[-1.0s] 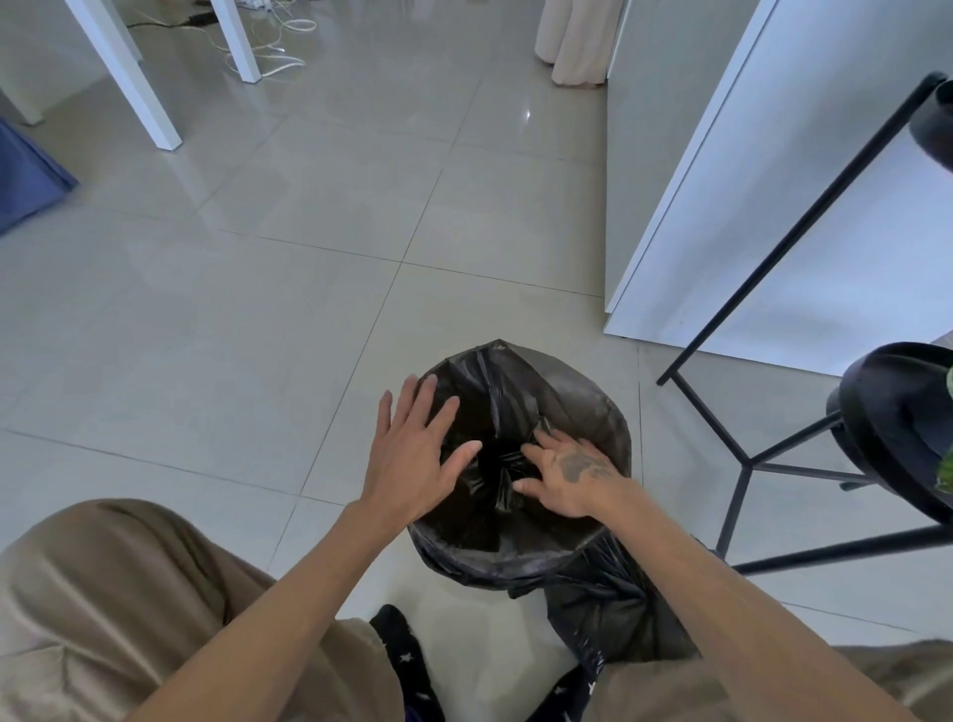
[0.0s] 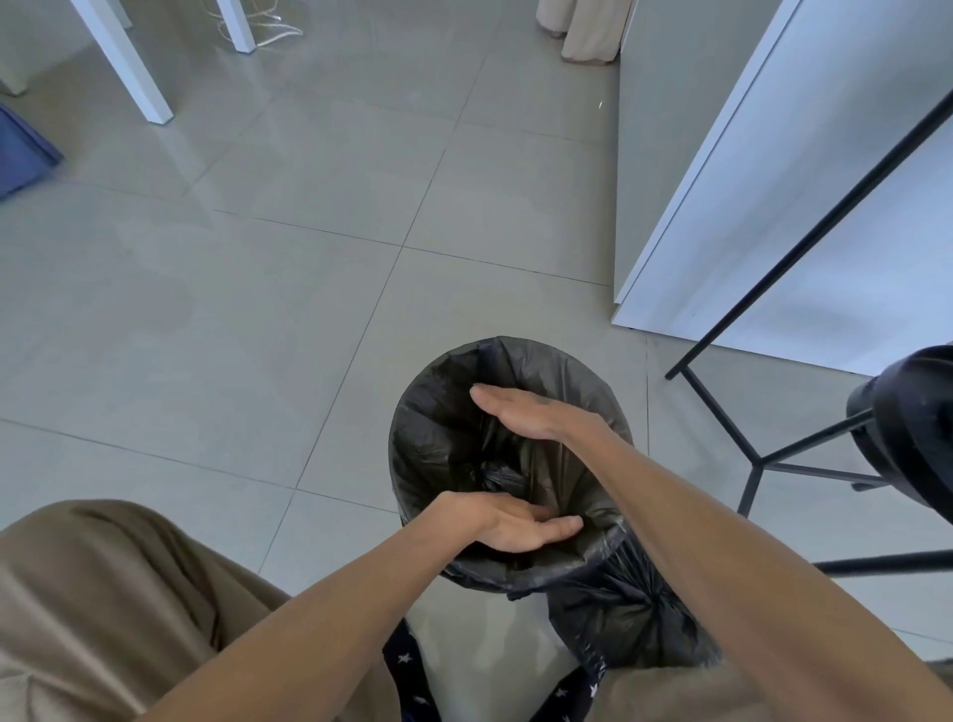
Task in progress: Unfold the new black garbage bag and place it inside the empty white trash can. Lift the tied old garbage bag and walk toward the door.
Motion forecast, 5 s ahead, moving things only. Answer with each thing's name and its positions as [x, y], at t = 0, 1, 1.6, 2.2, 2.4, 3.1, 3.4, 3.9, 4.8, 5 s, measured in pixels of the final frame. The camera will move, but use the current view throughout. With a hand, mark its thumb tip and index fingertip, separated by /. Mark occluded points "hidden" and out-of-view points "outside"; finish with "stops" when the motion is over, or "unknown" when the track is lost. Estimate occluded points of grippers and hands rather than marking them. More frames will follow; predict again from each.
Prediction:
black bin liner: [509, 459] [509, 458] [507, 461] [505, 463] [510, 457] [623, 333] [627, 325] [630, 321] [625, 313] [625, 313]
white trash can: [509, 476] [509, 476] [508, 483] [505, 485] [509, 477] [617, 351] [620, 342] [618, 340] [599, 352] [599, 352]
tied full black garbage bag: [625, 613] [625, 613] [625, 613] [625, 613] [625, 613] [625, 613] [625, 613] [625, 613] [639, 590] [633, 586]
left hand: [586, 521]/[561, 508] [496, 474]/[486, 459] [444, 460]/[386, 411] [441, 475]/[415, 443] [440, 463]/[425, 437] [566, 313]/[555, 297] [576, 303]/[569, 296] [594, 290]/[551, 288] [633, 605]/[625, 583] [633, 603]/[611, 592]
right hand: [472, 389]/[474, 384] [523, 473]/[513, 429] [587, 496]/[646, 452] [576, 520]/[656, 465] [583, 515]/[659, 459] [699, 380]/[777, 332] [695, 363]/[763, 321] [706, 340]/[771, 343] [781, 708]/[790, 681] [782, 688]/[789, 665]

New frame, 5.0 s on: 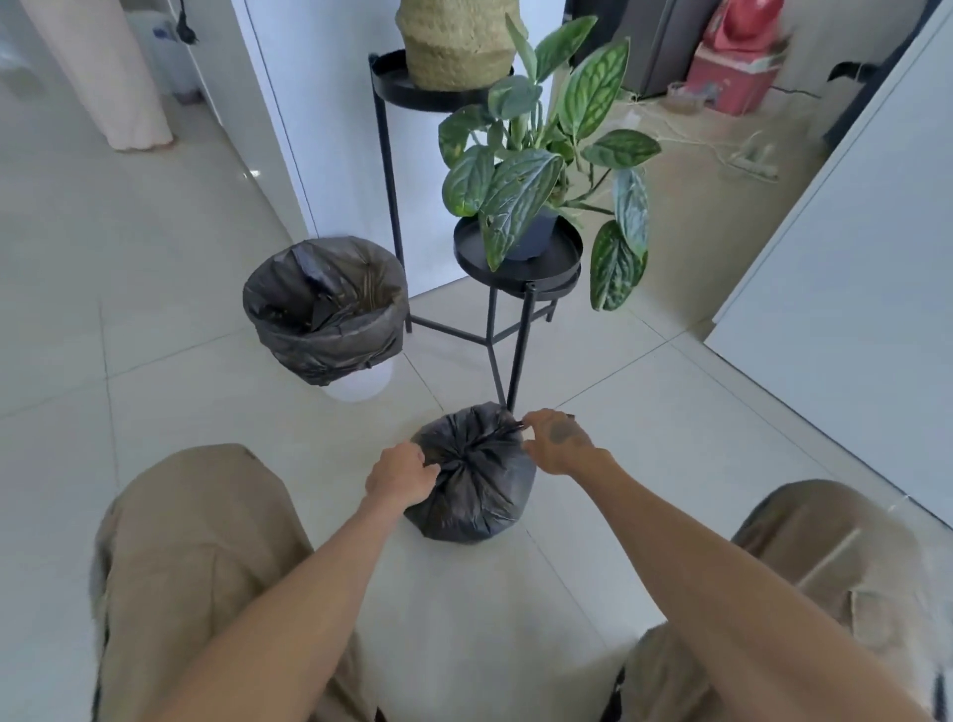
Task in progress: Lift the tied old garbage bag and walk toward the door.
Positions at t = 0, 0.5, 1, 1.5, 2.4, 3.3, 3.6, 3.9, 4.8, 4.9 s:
tied full black garbage bag: [469, 473] [469, 485] [635, 447] outside hidden hidden hidden hidden hidden hidden
left hand: [436, 466]/[424, 473] [473, 447]/[450, 457] [663, 280]/[622, 288] unknown
right hand: [527, 436]/[531, 425] [536, 419]/[543, 427] [894, 258]/outside unknown

